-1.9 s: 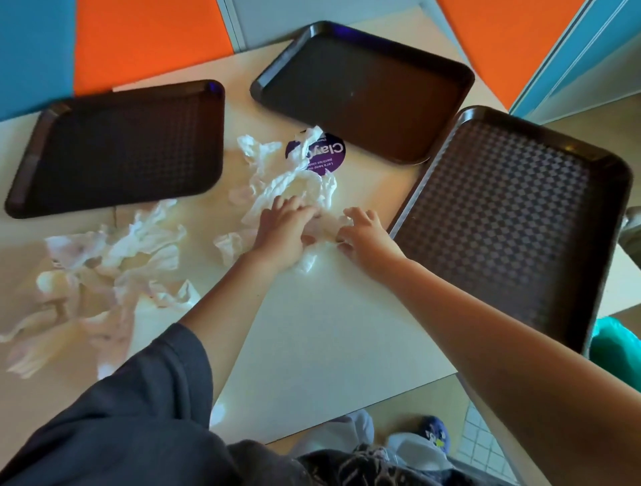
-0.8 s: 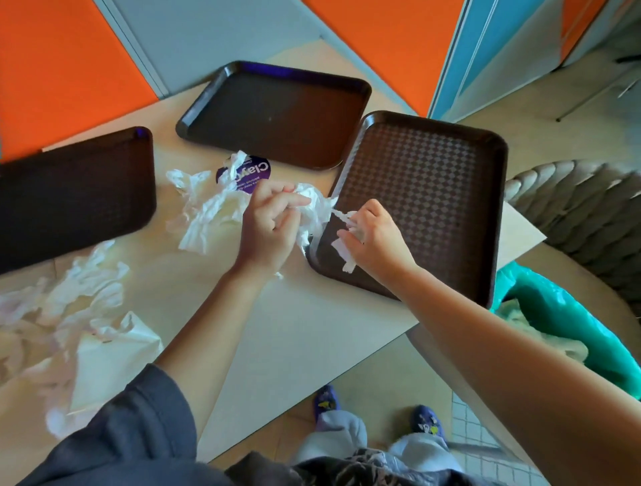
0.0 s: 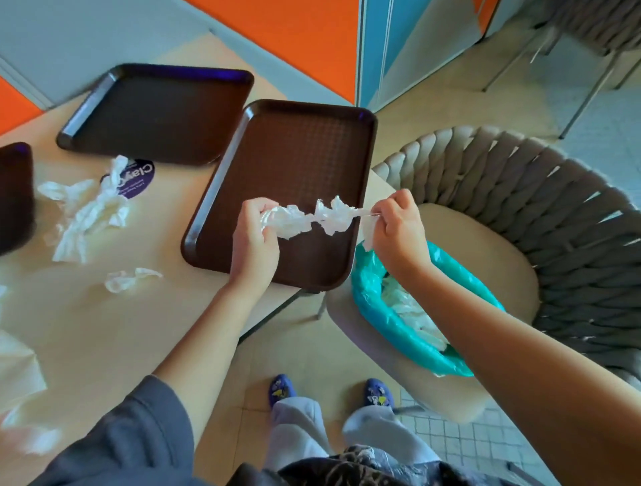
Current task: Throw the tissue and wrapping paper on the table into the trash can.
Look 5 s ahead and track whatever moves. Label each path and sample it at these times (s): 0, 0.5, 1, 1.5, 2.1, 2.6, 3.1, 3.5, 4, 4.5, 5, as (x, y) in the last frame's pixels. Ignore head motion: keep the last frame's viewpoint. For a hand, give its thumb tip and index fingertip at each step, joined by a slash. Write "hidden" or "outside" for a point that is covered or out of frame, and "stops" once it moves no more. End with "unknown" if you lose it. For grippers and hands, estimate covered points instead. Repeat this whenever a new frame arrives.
crumpled white tissue: (309, 217) (434, 253) (432, 289) (421, 310) (421, 306) hidden hidden hidden hidden hidden hidden
small white tissue piece: (368, 229) (463, 270) (458, 301) (434, 321) hidden hidden hidden hidden hidden hidden hidden
small twisted tissue scrap: (128, 280) (128, 280) (128, 280) (128, 280) (128, 280) (128, 280) (128, 280) (128, 280) (86, 261) (68, 261) (107, 257)
small crumpled tissue wad: (118, 214) (118, 214) (118, 214) (118, 214) (118, 214) (118, 214) (118, 214) (118, 214) (118, 214) (126, 234) (159, 249)
left hand: (267, 222)/(271, 206) (431, 269)/(429, 255) (416, 284)/(425, 276) (412, 302)/(409, 304) (399, 292)/(413, 288) (354, 265)/(354, 249) (179, 263)/(182, 250) (132, 275)/(134, 261) (71, 270)/(96, 254) (53, 269)/(76, 251) (94, 269)/(105, 246)
right hand: (383, 208)/(375, 209) (484, 257)/(472, 260) (478, 301)/(459, 277) (428, 338)/(416, 331) (449, 313)/(441, 302) (377, 266)/(367, 249) (214, 247)/(202, 228) (142, 234)/(129, 213) (112, 232)/(106, 216) (136, 229)/(126, 225) (167, 236)/(157, 240)

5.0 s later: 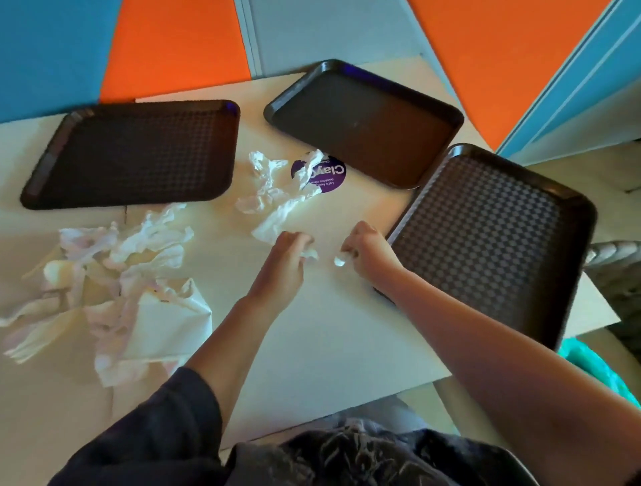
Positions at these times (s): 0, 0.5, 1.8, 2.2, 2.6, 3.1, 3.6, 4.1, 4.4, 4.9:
small twisted tissue scrap: (309, 253) hidden (573, 411) (595, 416) hidden hidden hidden hidden hidden hidden
small crumpled tissue wad: (342, 260) (431, 309) (592, 454) (590, 445) hidden hidden hidden hidden hidden hidden
long crumpled white tissue: (277, 216) (277, 216) (277, 216) (277, 216) (277, 216) (277, 216) (277, 216) (310, 199) (320, 230) (309, 257)
twisted white tissue piece: (309, 166) (309, 166) (309, 166) (309, 166) (309, 166) (309, 166) (309, 166) (309, 166) (316, 192) (332, 232)
left hand: (292, 259)/(308, 241) (404, 291)/(405, 297) (559, 435)/(552, 439) (572, 416)/(581, 417) (586, 359)/(599, 351) (363, 273)/(372, 247) (298, 239)/(305, 213) (322, 218)/(317, 216) (316, 236)/(308, 237) (300, 252)/(306, 243)
right hand: (359, 253)/(344, 250) (454, 309)/(431, 296) (601, 485)/(579, 467) (616, 462)/(601, 447) (604, 375)/(596, 351) (419, 265)/(419, 238) (341, 218)/(337, 193) (326, 179)/(306, 162) (308, 197)/(307, 184) (340, 231)/(328, 230)

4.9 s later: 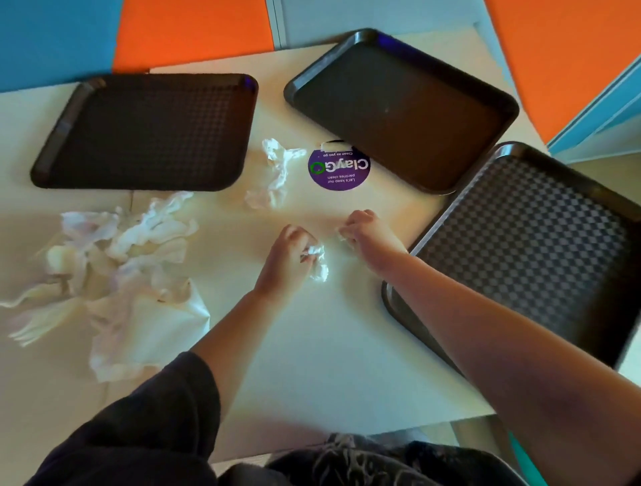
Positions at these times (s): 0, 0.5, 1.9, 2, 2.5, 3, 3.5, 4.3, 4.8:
long crumpled white tissue: (317, 262) (345, 322) (579, 455) (572, 462) hidden hidden hidden hidden hidden
twisted white tissue piece: (345, 233) (387, 286) (576, 485) (565, 485) hidden hidden hidden hidden hidden
crinkled white tissue: (266, 192) (266, 192) (266, 192) (266, 192) (266, 192) (266, 192) (266, 192) (287, 189) (295, 236)
left hand: (307, 257)/(314, 247) (345, 311)/(349, 312) (565, 452)/(563, 462) (561, 456)/(549, 454) (595, 466)/(589, 455) outside/(628, 422) (355, 289)/(370, 259) (289, 213)/(289, 200) (275, 246)/(281, 245)
right hand: (353, 235)/(340, 232) (402, 303)/(387, 298) outside outside outside (634, 455)/(634, 424) (412, 293)/(413, 258) (314, 181)/(309, 156) (302, 171)/(263, 142)

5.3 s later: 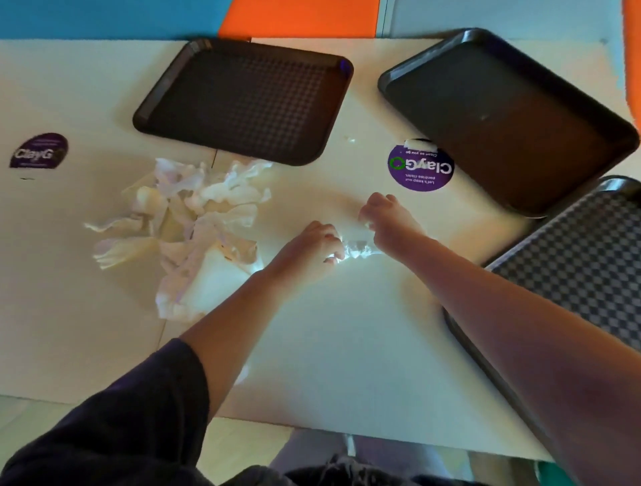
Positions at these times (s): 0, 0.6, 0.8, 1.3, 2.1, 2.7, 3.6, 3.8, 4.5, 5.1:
crinkled white tissue: (353, 251) (428, 314) (513, 372) outside outside hidden hidden hidden hidden hidden
small white tissue wad: (369, 220) (482, 349) (554, 418) outside hidden hidden hidden hidden hidden hidden
soft white tissue piece: (233, 348) (233, 348) (233, 348) (233, 348) (233, 348) (233, 348) (233, 348) (221, 357) (307, 304) outside
white and yellow wrapping paper: (222, 276) (222, 276) (222, 276) (222, 276) (222, 276) (222, 276) (222, 276) (239, 270) (363, 291) outside
left hand: (328, 262)/(337, 262) (405, 328)/(433, 314) (491, 386)/(525, 371) outside outside (389, 457)/(396, 425) (226, 364)/(218, 367) (207, 365)/(209, 360) (271, 312)/(277, 305) outside
right hand: (382, 224)/(362, 219) (495, 369)/(482, 352) (570, 440)/(563, 421) outside outside (467, 470)/(467, 442) (243, 336)/(236, 317) (261, 330)/(254, 303) (379, 363)/(369, 331) outside/(631, 458)

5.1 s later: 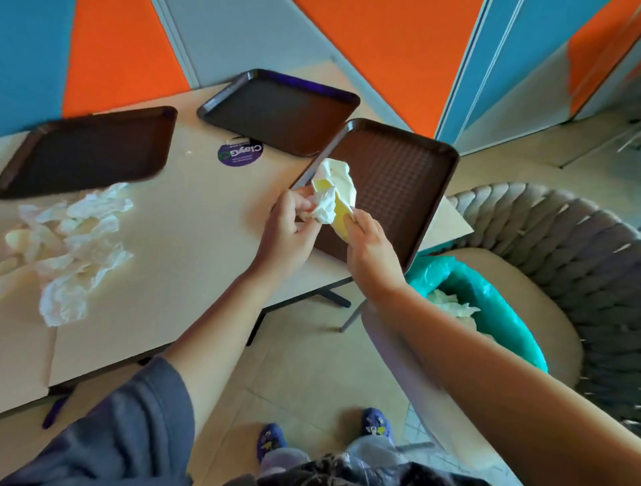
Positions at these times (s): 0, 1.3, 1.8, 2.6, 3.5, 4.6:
soft white tissue piece: (322, 205) (479, 299) (450, 322) hidden hidden hidden
white and yellow wrapping paper: (338, 190) (464, 341) (463, 347) (463, 324) stops
thin crumpled white tissue: (62, 301) (62, 301) (62, 301) (62, 301) (62, 301) (48, 278)
thin white tissue scrap: hidden hidden hidden hidden (103, 255) (115, 247)
left hand: (321, 215)/(312, 209) (474, 298)/(483, 294) (450, 326)/(457, 322) (380, 260)/(387, 247) (93, 304)/(86, 278) (56, 288)/(58, 286)
right hand: (355, 242)/(345, 216) (486, 363)/(478, 363) (486, 370)/(476, 370) (400, 262)/(397, 246) (146, 277)/(142, 247) (148, 249)/(150, 250)

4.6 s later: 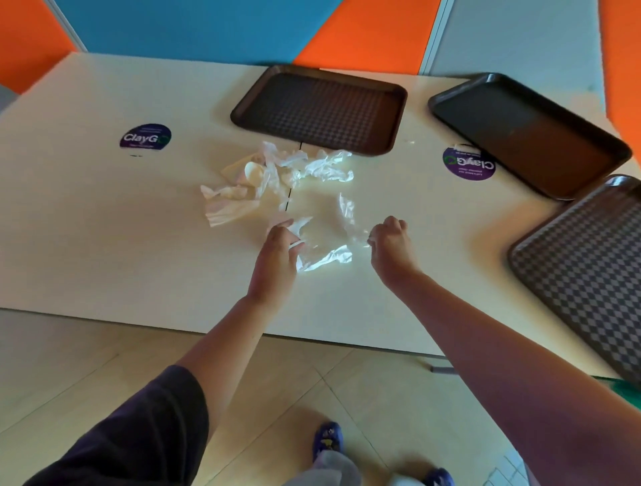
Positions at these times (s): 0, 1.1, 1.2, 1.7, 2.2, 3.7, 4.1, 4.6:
thin crumpled white tissue: (297, 233) (435, 274) (472, 289) outside outside outside hidden hidden
thin white tissue scrap: (356, 225) (474, 288) (497, 300) outside outside hidden hidden hidden
left hand: (294, 243)/(296, 242) (438, 272)/(434, 263) (473, 286)/(469, 276) outside outside (541, 344)/(547, 328) (344, 295)/(355, 270) (285, 258)/(292, 232)
right hand: (381, 240)/(377, 240) (472, 306)/(471, 285) (516, 318)/(498, 302) outside outside (575, 348)/(567, 322) (402, 303)/(404, 275) (329, 285)/(323, 254)

